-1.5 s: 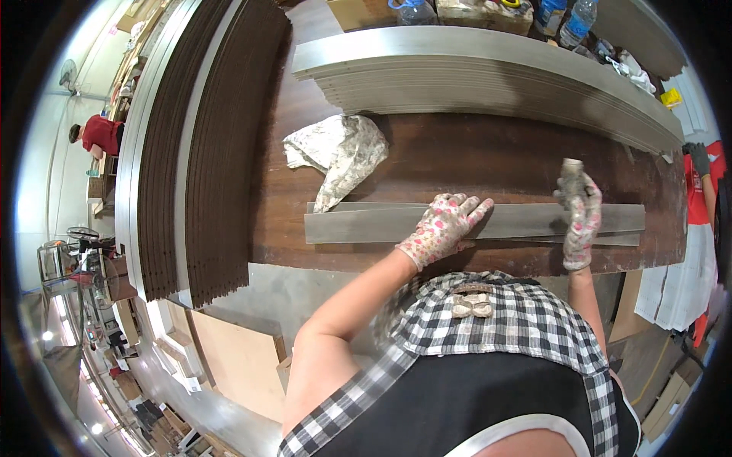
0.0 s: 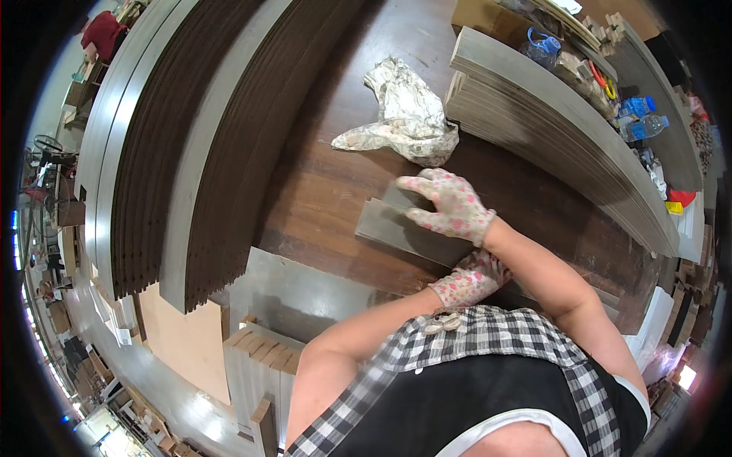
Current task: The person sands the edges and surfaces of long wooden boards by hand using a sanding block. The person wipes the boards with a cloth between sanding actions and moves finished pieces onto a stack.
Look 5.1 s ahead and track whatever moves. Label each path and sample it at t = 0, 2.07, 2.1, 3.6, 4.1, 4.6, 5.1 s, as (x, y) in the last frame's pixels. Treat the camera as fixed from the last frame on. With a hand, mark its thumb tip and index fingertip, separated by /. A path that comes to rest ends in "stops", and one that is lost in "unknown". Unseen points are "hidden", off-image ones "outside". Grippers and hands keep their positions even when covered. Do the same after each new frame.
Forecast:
gray sanding block: (403, 194) (538, 228) (521, 222) (555, 254) (570, 253) (508, 224) (406, 172)
long gray wooden board: (463, 251) (540, 212) (543, 213) (564, 218) (567, 220) (534, 206) (534, 206)
left hand: (502, 272)/(505, 259) (441, 246)/(456, 244) (444, 247)/(460, 245) (428, 198)/(441, 196) (428, 206)/(445, 201) (333, 133)/(325, 114) (351, 134)/(352, 121)
right hand: (409, 212)/(400, 182) (534, 235)/(546, 217) (520, 235)/(531, 216) (546, 262)/(569, 255) (551, 252)/(577, 251) (493, 236)/(522, 216) (406, 197)/(411, 163)

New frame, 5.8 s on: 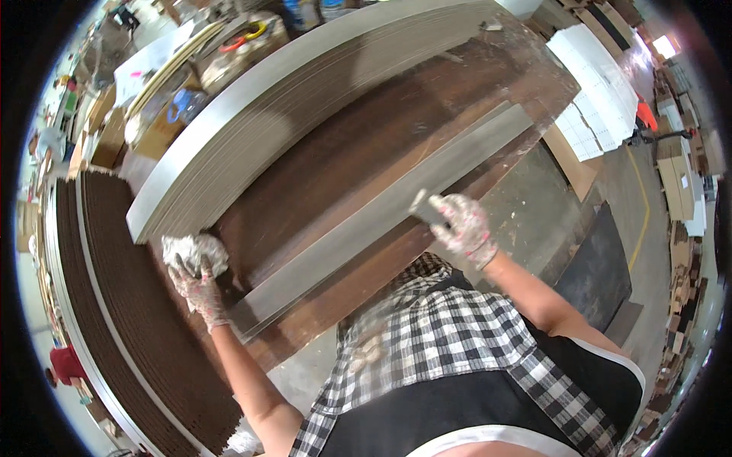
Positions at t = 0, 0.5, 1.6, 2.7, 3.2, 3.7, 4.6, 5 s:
gray sanding block: (429, 209) (472, 163) (357, 200) (338, 269) (296, 289) (330, 293) (445, 218) (429, 215)
stained white cloth: (196, 254) (214, 277) (397, 163) (522, 99) stops
long gray wooden board: (387, 213) (387, 213) (387, 213) (426, 243) (455, 216) (449, 221) (387, 229) (380, 230)
left hand: (201, 258)/(176, 257) (215, 281)/(194, 270) (351, 250)/(327, 217) (435, 240)/(422, 214) (494, 229)/(490, 205) (496, 249)/(500, 234) (301, 321)/(301, 304) (308, 310)/(306, 294)
right hand: (437, 226)/(433, 197) (471, 178)/(482, 150) (366, 220)/(365, 182) (368, 267)/(344, 257) (320, 286)/(308, 289) (355, 291)/(343, 291) (454, 236)/(446, 218) (444, 230)/(443, 208)

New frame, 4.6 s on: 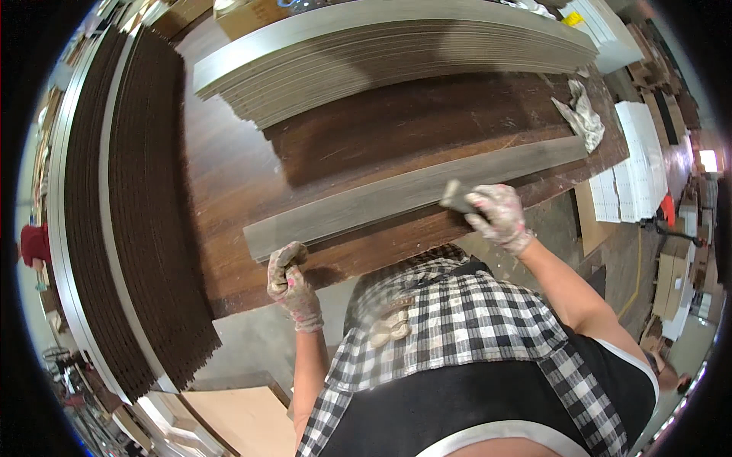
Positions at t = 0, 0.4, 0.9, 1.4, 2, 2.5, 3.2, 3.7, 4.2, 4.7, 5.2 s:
gray sanding block: (460, 198) (445, 190) (467, 169) (266, 160) (476, 154) (538, 111) (512, 74) (449, 103) (428, 114) (356, 177) (285, 183)
long gray wooden board: (412, 192) (397, 194) (398, 204) (455, 179) (400, 193) (393, 184) (183, 126) (127, 138) (123, 200) (123, 200) (142, 239)
left hand: (292, 263)/(297, 246) (302, 253)/(305, 236) (358, 258)/(372, 242) (365, 251)/(381, 231) (358, 230)/(359, 208) (341, 223)/(339, 180) (199, 220)/(157, 198) (140, 150)/(124, 153) (145, 150)/(141, 138) (284, 272)/(270, 275) (217, 342)/(208, 365)
right hand: (463, 218)/(462, 198) (455, 209)/(460, 188) (468, 182)/(475, 162) (275, 179)/(277, 159) (482, 165)/(484, 147) (541, 125)/(549, 112) (525, 95)/(530, 77) (459, 117)/(462, 99) (436, 128)/(438, 110) (374, 182)/(361, 167) (301, 185)/(289, 172)

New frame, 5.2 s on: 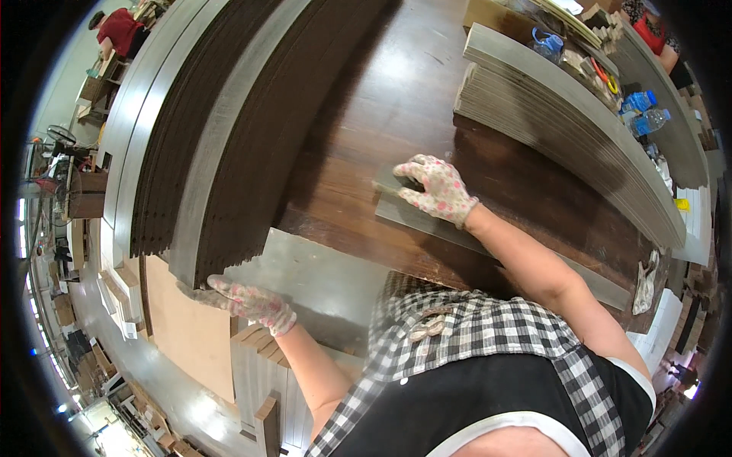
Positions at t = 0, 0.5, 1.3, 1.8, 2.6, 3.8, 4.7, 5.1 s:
gray sanding block: (392, 183) (413, 194) (417, 199) (431, 208) (469, 216) (472, 196) (595, 239) (575, 264)
long gray wooden board: (220, 126) outside stops
long gray wooden board: (503, 249) (503, 249) (503, 249) (500, 193) (470, 211) (537, 199) (555, 214) (526, 207)
left hand: (216, 274)/(189, 289) (320, 249)/(286, 230) (376, 260)/(387, 245) (402, 263)/(417, 248) (414, 259)/(417, 217) (412, 244)/(428, 238) (424, 215)/(448, 191) (397, 198)/(419, 168)
right hand: (406, 194)/(403, 175) (425, 208)/(425, 188) (427, 212)/(423, 192) (443, 221)/(443, 200) (481, 226)/(487, 209) (471, 212)/(484, 196) (590, 240)/(597, 237) (567, 276)/(580, 266)

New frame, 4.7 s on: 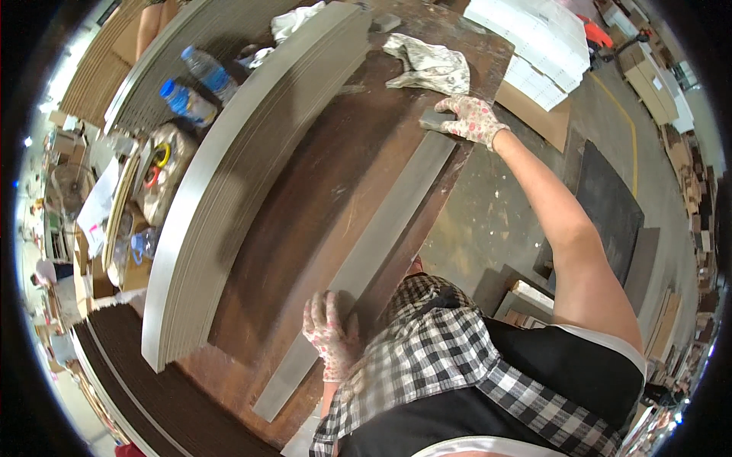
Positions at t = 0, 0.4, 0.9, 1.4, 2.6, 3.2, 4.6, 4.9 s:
gray sanding block: (437, 120) (455, 162) (435, 170) (376, 270) (405, 229) (477, 98) (438, 152) (424, 163)
stained white cloth: (430, 66) (430, 66) (430, 66) (430, 66) (430, 66) (430, 66) (257, 416) (309, 362)
long gray wooden board: (364, 260) (356, 259) (353, 262) (351, 271) (362, 253) (361, 274) (390, 269) (394, 274)
left hand: (351, 317)/(334, 294) (331, 326)/(309, 305) (334, 323)/(310, 299) (358, 334)/(354, 320) (357, 343)/(358, 327) (364, 338)/(361, 325) (276, 398)/(264, 391) (344, 341)/(324, 329)
right hand: (436, 129)/(437, 114) (465, 176)/(460, 155) (435, 194)/(441, 167) (391, 286)/(381, 262) (420, 244)/(411, 221) (479, 113)/(487, 92) (446, 158)/(454, 131) (432, 169)/(436, 140)

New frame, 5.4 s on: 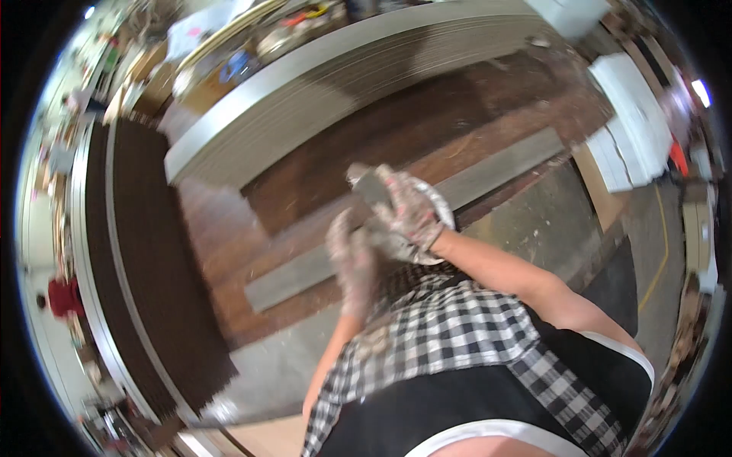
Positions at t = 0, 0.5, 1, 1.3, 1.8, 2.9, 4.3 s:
gray sanding block: (373, 191) (521, 105) (582, 79) (557, 59) (405, 228) (442, 201) (506, 131)
stained white cloth: (412, 223) (528, 148) (561, 127) (553, 120) (548, 141) stops
long gray wooden board: (403, 215) (418, 217) (414, 220) (415, 229) (406, 241) (400, 243) (393, 221)
left hand: (363, 230)/(350, 210) (358, 272)/(327, 242) (332, 282)/(324, 271) (358, 285)/(348, 259) (364, 287)/(362, 278) (383, 281)/(375, 272) (303, 296)/(283, 268)
right hand: (374, 208)/(373, 170) (518, 115)/(537, 93) (575, 84)/(592, 74) (559, 75)/(575, 56) (426, 232)/(409, 219) (460, 208)/(446, 191) (507, 143)/(507, 130)

